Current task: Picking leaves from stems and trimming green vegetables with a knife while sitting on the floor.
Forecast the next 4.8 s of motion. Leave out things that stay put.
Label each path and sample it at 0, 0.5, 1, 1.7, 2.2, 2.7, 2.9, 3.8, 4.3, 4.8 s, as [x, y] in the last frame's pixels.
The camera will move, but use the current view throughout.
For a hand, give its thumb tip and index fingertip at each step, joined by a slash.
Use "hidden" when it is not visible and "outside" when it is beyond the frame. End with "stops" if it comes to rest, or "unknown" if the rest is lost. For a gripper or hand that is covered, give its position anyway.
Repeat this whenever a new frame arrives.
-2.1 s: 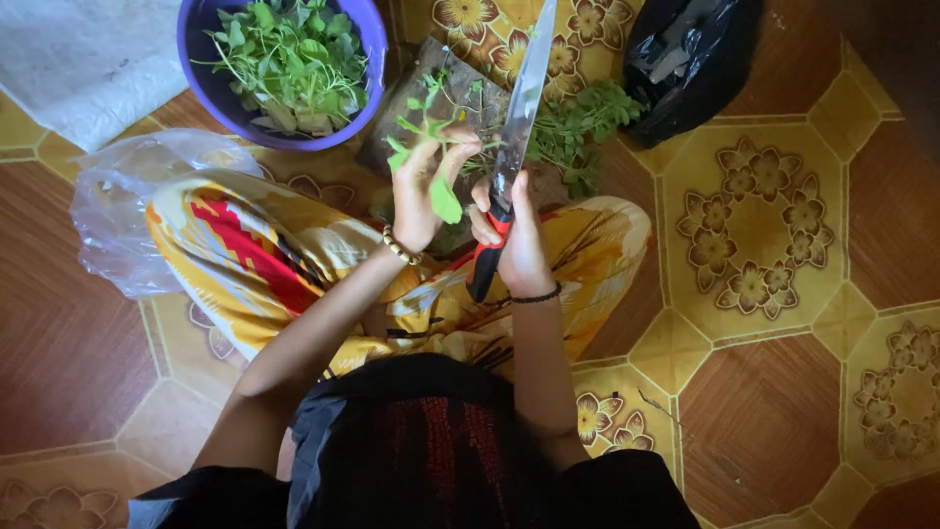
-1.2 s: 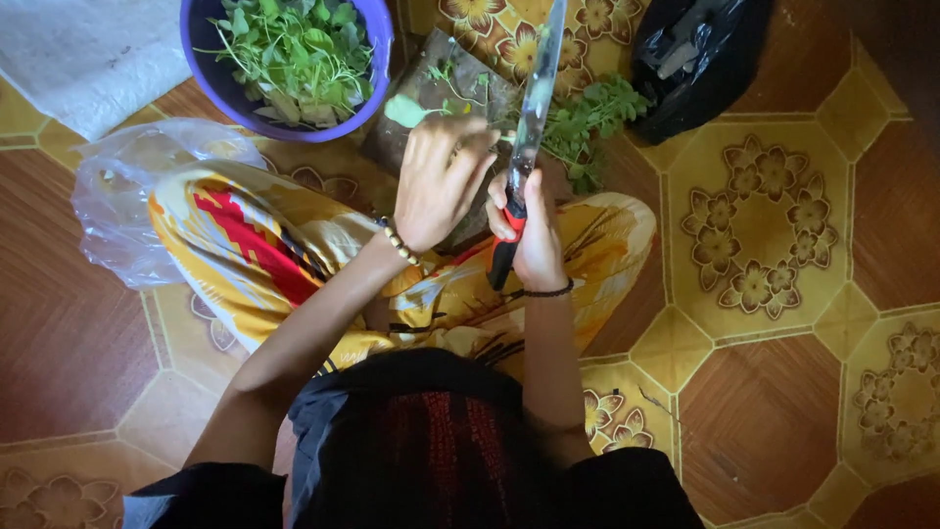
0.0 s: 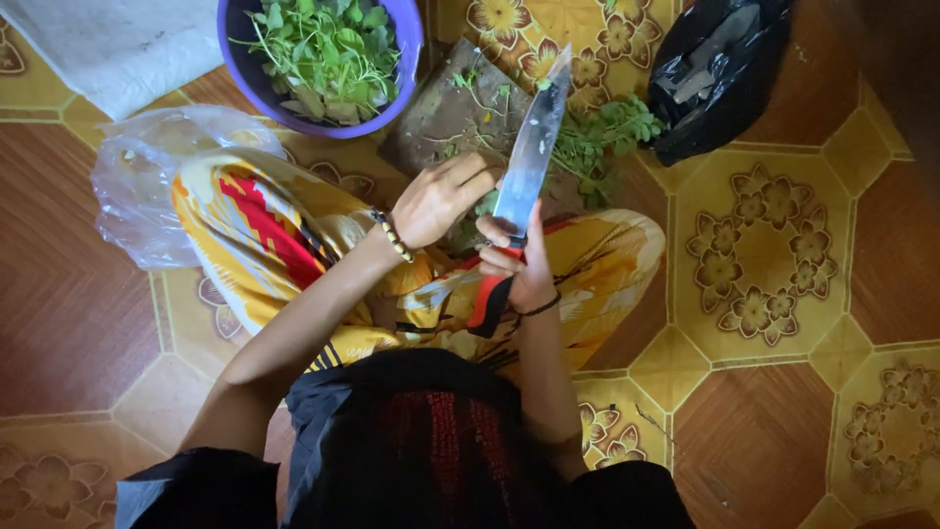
knife with red and black handle: [521, 188] [531, 182] [514, 158] [471, 143] [446, 155] [450, 146] [431, 151] [366, 78] [386, 104] [596, 150]
leafy green sprig: [482, 198] [489, 165] [413, 188] [447, 174] [435, 191] [421, 194] [403, 194] [321, 150] [341, 162] hidden
left hand: [486, 193]/[489, 186] [450, 156]/[452, 160] [432, 142]/[424, 105] [454, 172]/[453, 161] [449, 177]/[446, 165] [428, 178]/[432, 170] [408, 178]/[412, 172] [310, 129]/[312, 118] [342, 126]/[344, 116] [288, 35]/[275, 9]
right hand: [546, 193]/[513, 230] [558, 180]/[522, 214] [529, 181]/[477, 159] [491, 187]/[494, 145] [473, 190]/[463, 152] [433, 174]/[463, 115] [413, 173]/[431, 117] [322, 111]/[320, 49] [353, 145]/[363, 138] [520, 180]/[559, 150]

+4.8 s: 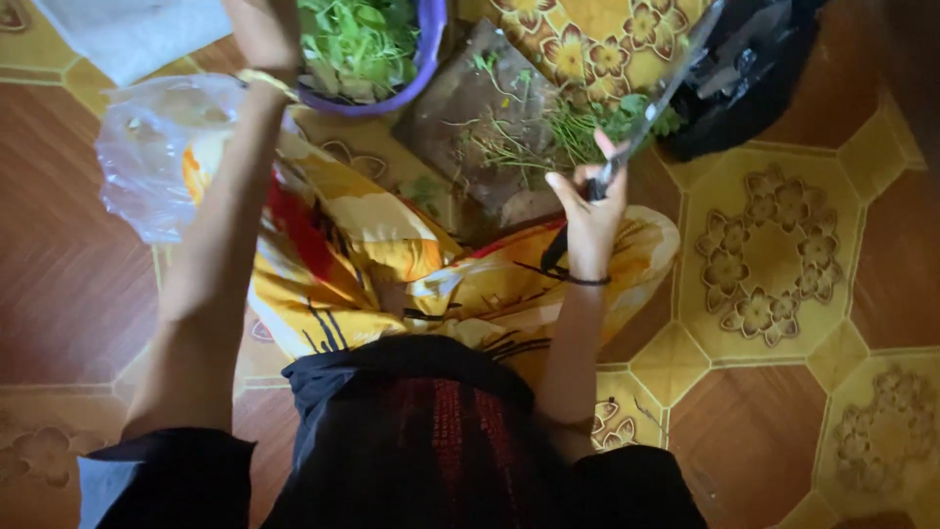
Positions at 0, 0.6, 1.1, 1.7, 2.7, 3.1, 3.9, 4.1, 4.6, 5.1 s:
knife with red and black handle: [629, 147] [708, 209] [630, 156] [551, 134] [563, 146] [561, 169] [500, 108] [499, 124] [479, 104] [482, 39]
thin green stem: hidden hidden [545, 128] [522, 141] [526, 154] [440, 69] [497, 130] [492, 138] [467, 140] [384, 102]
left hand: outside [542, 167]/[563, 148] [543, 149]/[550, 123] [512, 147]/[537, 132] [525, 155]/[529, 160] [431, 48]/[434, 9] [490, 141]/[489, 131] [488, 145]/[489, 134] [461, 144]/[463, 138] [361, 134]/[362, 126]
right hand: [547, 172]/[590, 144] [648, 214]/[683, 193] [620, 188]/[620, 154] [567, 158]/[549, 139] [591, 162]/[544, 203] [589, 161]/[540, 176] [530, 156]/[533, 115] [519, 159]/[517, 121] [476, 142]/[515, 83] [413, 48]/outside

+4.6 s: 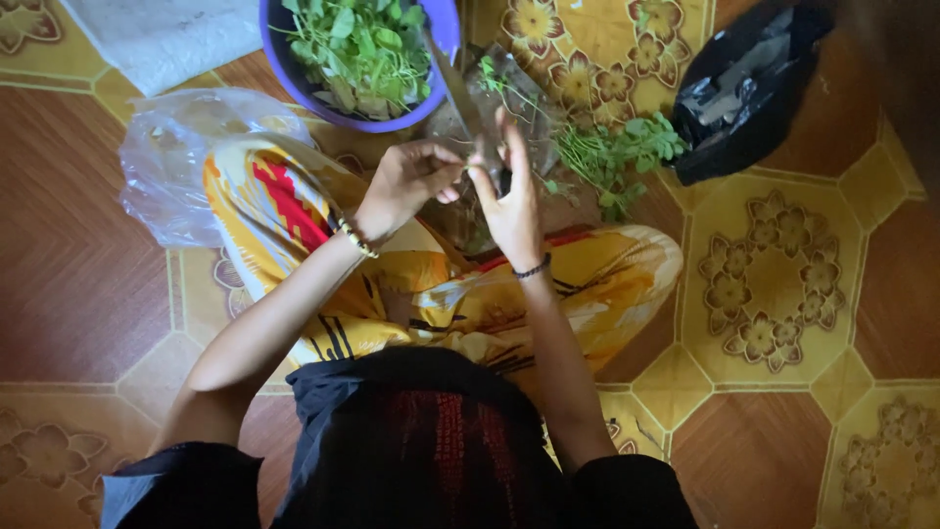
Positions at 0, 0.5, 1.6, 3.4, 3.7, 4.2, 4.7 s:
knife with red and black handle: [476, 132] [478, 74] [475, 101] [588, 157] [622, 177] [645, 225] [636, 215]
thin green stem: [464, 166] [385, 130] [366, 121] hidden hidden hidden hidden
left hand: [459, 169]/[461, 164] [363, 159]/[364, 152] [335, 101]/[338, 97] [625, 289]/[650, 299] [623, 448]/[626, 455] [511, 180]/[556, 169] [509, 135]/[524, 126]
right hand: [473, 168]/[510, 114] [413, 81]/[439, 26] [424, 156]/[431, 152] [556, 168]/[583, 166] [593, 189]/[587, 194] [631, 239]/[610, 208] [627, 229]/[604, 197]

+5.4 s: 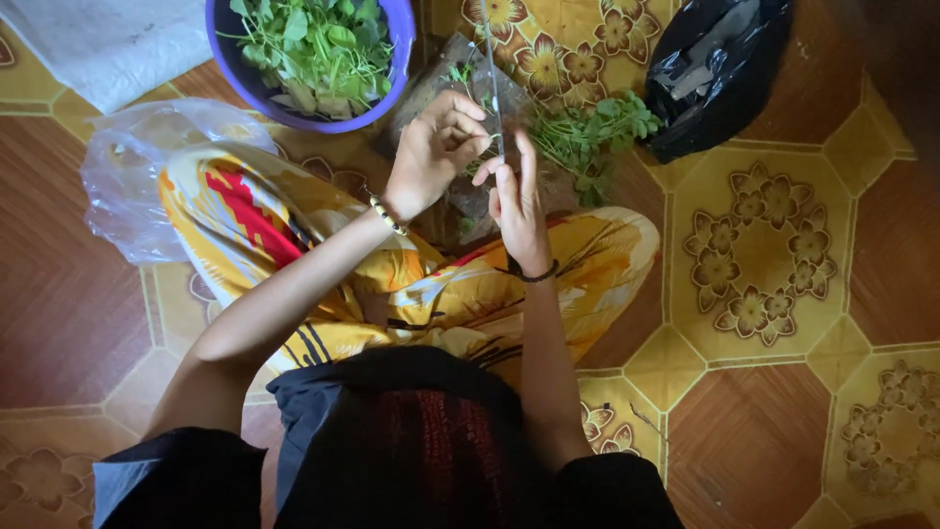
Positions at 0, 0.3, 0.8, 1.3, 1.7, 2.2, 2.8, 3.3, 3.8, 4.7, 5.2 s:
knife with red and black handle: [498, 132] [502, 135] [584, 119] [578, 135] [558, 123] [508, 145] [490, 144] [492, 95] [369, 72] [419, 109] [428, 120]
long-stemmed green sprig: [479, 140] [477, 138] [484, 156] [451, 133] [449, 171] [457, 144] [448, 147] [389, 146] [311, 147] [376, 177] [385, 178]
left hand: [485, 148]/[483, 117] [473, 143]/[468, 109] [476, 162]/[479, 149] [423, 89]/[420, 81] [453, 149]/[465, 112] [448, 151]/[448, 141] [433, 160]/[437, 152] [360, 161]/[360, 154] [305, 130]/[306, 121] [375, 152]/[382, 150] [385, 154]/[390, 152]
right hand: [504, 169]/[516, 129] [500, 168]/[514, 125] [502, 149]/[554, 101] [504, 168]/[558, 122] [489, 148]/[537, 108] [515, 159]/[534, 111] [452, 160]/[498, 105] [426, 130]/[436, 127] [323, 93]/[325, 68] [385, 141]/[402, 78] [395, 149]/[402, 114]

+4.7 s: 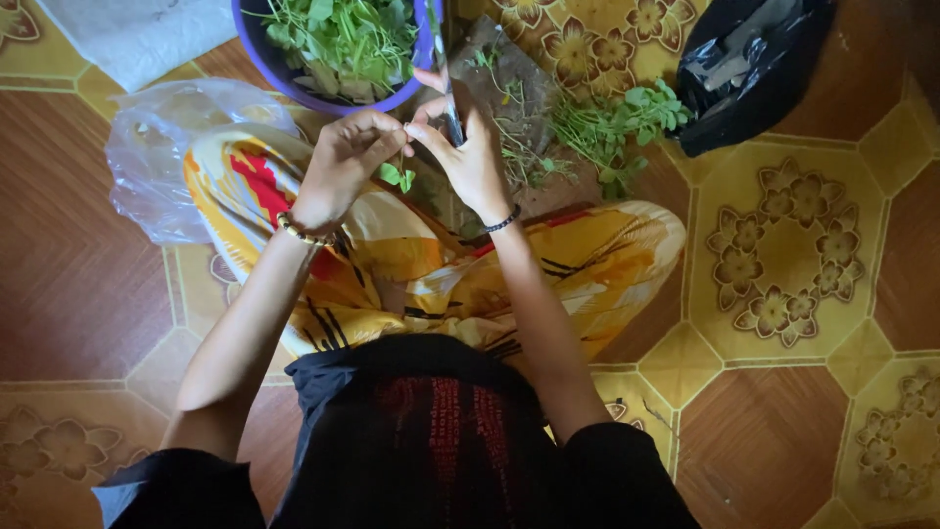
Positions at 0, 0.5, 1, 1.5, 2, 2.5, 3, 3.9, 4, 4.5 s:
knife with red and black handle: [448, 96] [456, 107] [500, 128] [721, 196] [684, 228] [664, 212] [654, 211] [601, 135] [615, 138] [538, 136]
bunch of leafy greens: [617, 128] [617, 128] [617, 128] [617, 128] [634, 111] [551, 92] stops
small-leaved green sprig: hidden hidden hidden hidden hidden hidden [533, 90] [561, 155] [562, 150] [529, 143]
left hand: [399, 139]/[407, 136] [410, 141]/[415, 139] [303, 19]/[305, 12] [552, 125]/[563, 118] [569, 129]/[596, 97] [472, 90]/[470, 89] [521, 92]/[518, 92] [563, 154]/[571, 145] [550, 154]/[560, 142] [533, 149]/[531, 133]
right hand: [411, 128]/[433, 62] [420, 136]/[430, 100] [457, 175]/[468, 171] [646, 209]/[679, 179] [637, 227]/[656, 205] [619, 219]/[632, 194] [606, 221]/[619, 195] [605, 164]/[594, 131] [619, 159]/[598, 129] [552, 175]/[567, 127]

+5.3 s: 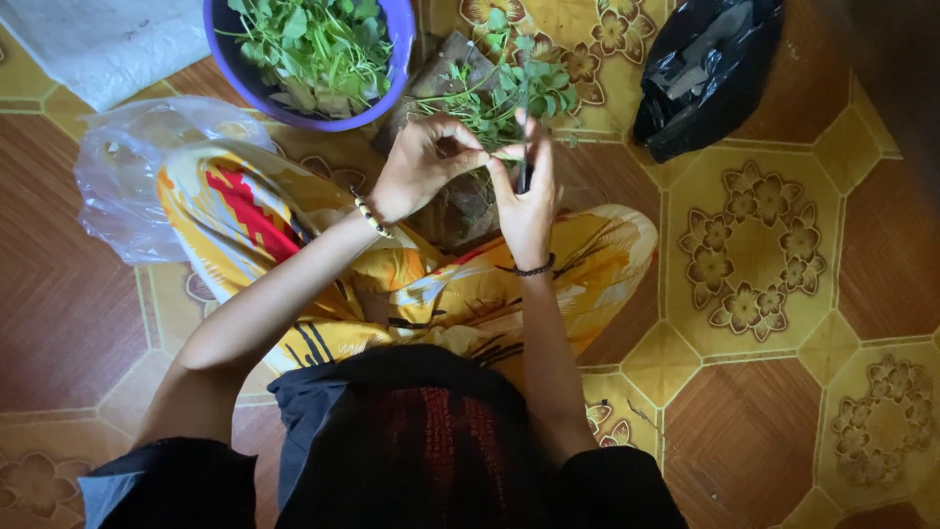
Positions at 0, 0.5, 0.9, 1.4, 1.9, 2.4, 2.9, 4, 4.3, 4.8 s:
knife with red and black handle: [524, 147] [507, 144] [683, 126] [660, 120] [463, 140] [462, 129] [421, 134] [424, 92] [461, 106] [461, 126]
small-leaved green sprig: [488, 157] [484, 159] [507, 148] [512, 155] [459, 170] [437, 154] [385, 171] [361, 167] [372, 158] [392, 182]
left hand: [483, 154]/[479, 145] [480, 158]/[478, 148] [412, 171]/[416, 169] [502, 161]/[512, 147] [470, 153]/[466, 145] [428, 157]/[430, 152] [380, 167]/[377, 158] [369, 134]/[369, 136] [374, 117]/[374, 116] [410, 151]/[408, 150]
right hand: [490, 155]/[533, 112] [485, 157]/[528, 112] [567, 130]/[609, 123] [553, 135]/[602, 108] [485, 173]/[490, 126] [450, 154]/[489, 97] [398, 147]/[404, 110] [379, 131]/[384, 125] [407, 149]/[413, 132] [415, 151]/[428, 145]

